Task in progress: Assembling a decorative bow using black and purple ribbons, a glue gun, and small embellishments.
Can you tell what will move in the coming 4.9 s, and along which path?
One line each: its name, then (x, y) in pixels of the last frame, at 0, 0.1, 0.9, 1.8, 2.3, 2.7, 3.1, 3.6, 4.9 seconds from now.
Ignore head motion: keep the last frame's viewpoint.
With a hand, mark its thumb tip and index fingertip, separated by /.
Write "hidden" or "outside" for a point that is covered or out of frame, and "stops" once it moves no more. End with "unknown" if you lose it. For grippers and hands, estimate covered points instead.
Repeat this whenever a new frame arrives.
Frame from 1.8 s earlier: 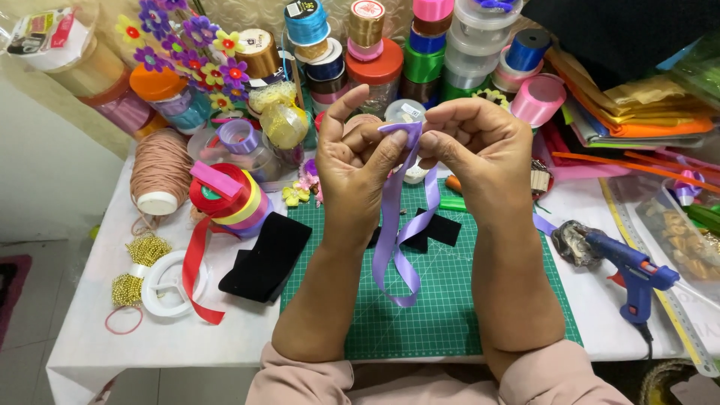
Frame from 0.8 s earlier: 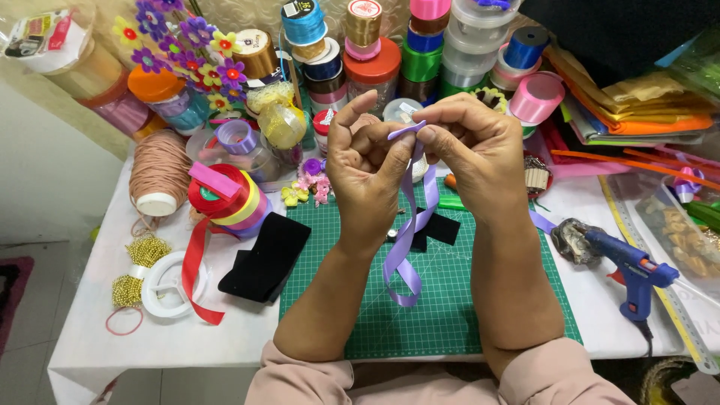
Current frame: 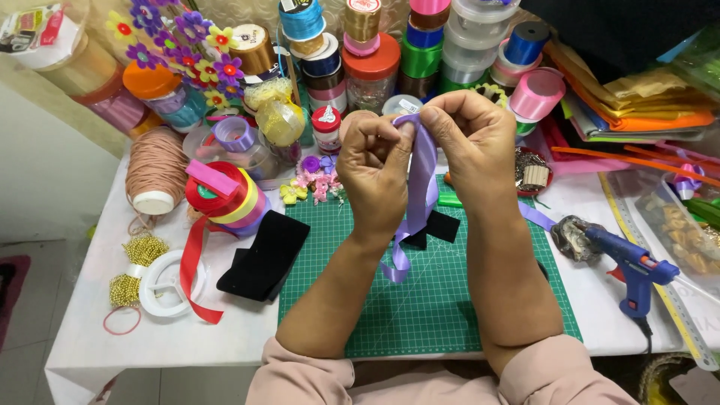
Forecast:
left hand: (411, 128)/(397, 138) (411, 122)/(410, 116) (422, 137)/(410, 110) (422, 141)/(415, 120) (412, 134)/(408, 117) (410, 133)/(405, 117) (413, 134)/(410, 119) (413, 135)/(415, 117) (419, 144)/(424, 127)
right hand: (422, 105)/(420, 110) (423, 103)/(421, 108) (423, 111)/(425, 115) (430, 118)/(430, 123) (429, 117)/(427, 118) (425, 124)/(428, 112) (422, 129)/(431, 111) (423, 128)/(431, 111) (428, 126)/(436, 107)

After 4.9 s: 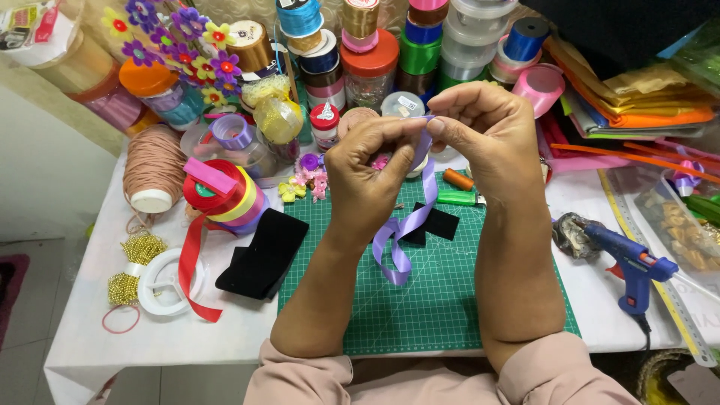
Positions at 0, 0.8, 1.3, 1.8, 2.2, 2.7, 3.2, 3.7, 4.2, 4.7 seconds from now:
left hand: (418, 139)/(424, 121) (408, 158)/(398, 113) (409, 155)/(398, 99) (424, 152)/(399, 86) (418, 145)/(384, 78) (419, 141)/(372, 73) (411, 133)/(359, 69) (416, 138)/(364, 70) (416, 148)/(376, 76) (415, 144)/(370, 71)
right hand: (428, 121)/(436, 102) (416, 152)/(420, 133) (420, 144)/(426, 123) (424, 133)/(434, 114) (420, 137)/(430, 116) (420, 130)/(427, 122) (432, 115)/(428, 112) (415, 136)/(411, 121) (416, 135)/(414, 126) (416, 138)/(412, 128)

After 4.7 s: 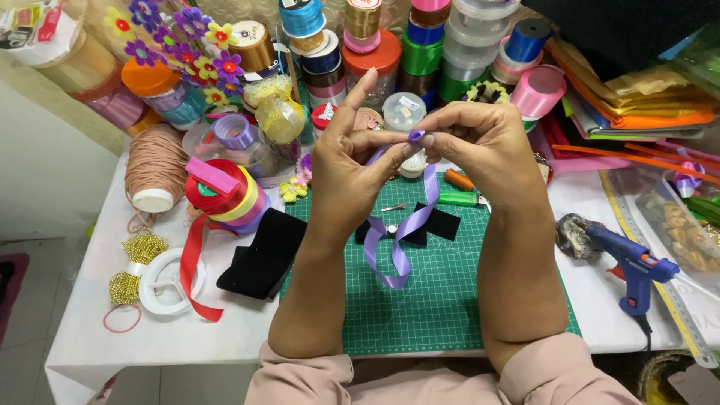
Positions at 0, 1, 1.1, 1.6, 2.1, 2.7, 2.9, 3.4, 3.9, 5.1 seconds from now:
left hand: (417, 145)/(373, 72) (414, 139)/(365, 71) (416, 139)/(370, 74) (399, 135)/(353, 72) (385, 133)/(343, 74) (393, 142)/(342, 71) (397, 139)/(339, 68) (413, 134)/(344, 63) (414, 139)/(350, 66) (408, 131)/(344, 63)
right hand: (418, 139)/(414, 129) (432, 125)/(422, 117) (425, 136)/(417, 124) (407, 123)/(409, 124) (404, 134)/(396, 131) (402, 132)/(396, 129) (412, 131)/(404, 116) (414, 124)/(408, 127) (414, 124)/(413, 130) (408, 131)/(412, 136)

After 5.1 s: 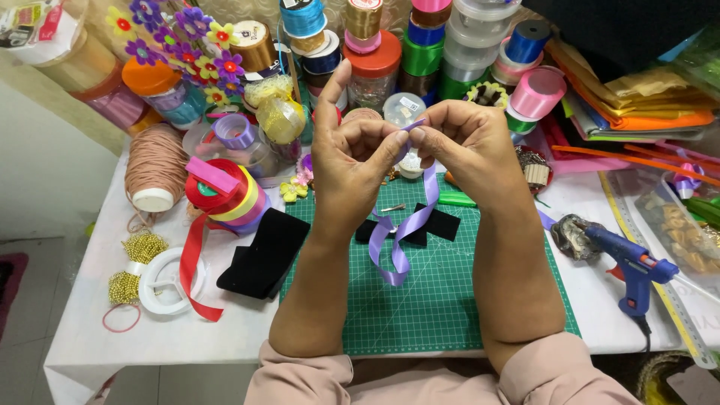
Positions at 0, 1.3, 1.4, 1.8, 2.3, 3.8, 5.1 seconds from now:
long purple satin ribbon: (412, 218) (417, 208) (413, 208) (401, 202) (426, 192) (435, 203) (439, 207)
left hand: (408, 132)/(345, 64) (404, 124)/(329, 70) (397, 122)/(324, 71) (364, 111)/(296, 69) (349, 114)/(255, 61) (392, 149)/(330, 63) (401, 162)/(353, 74)
right hand: (409, 133)/(412, 138) (402, 118)/(408, 116) (395, 120)/(400, 116) (387, 126)/(381, 115) (439, 134)/(434, 121) (398, 152)/(397, 145) (395, 167)/(397, 144)

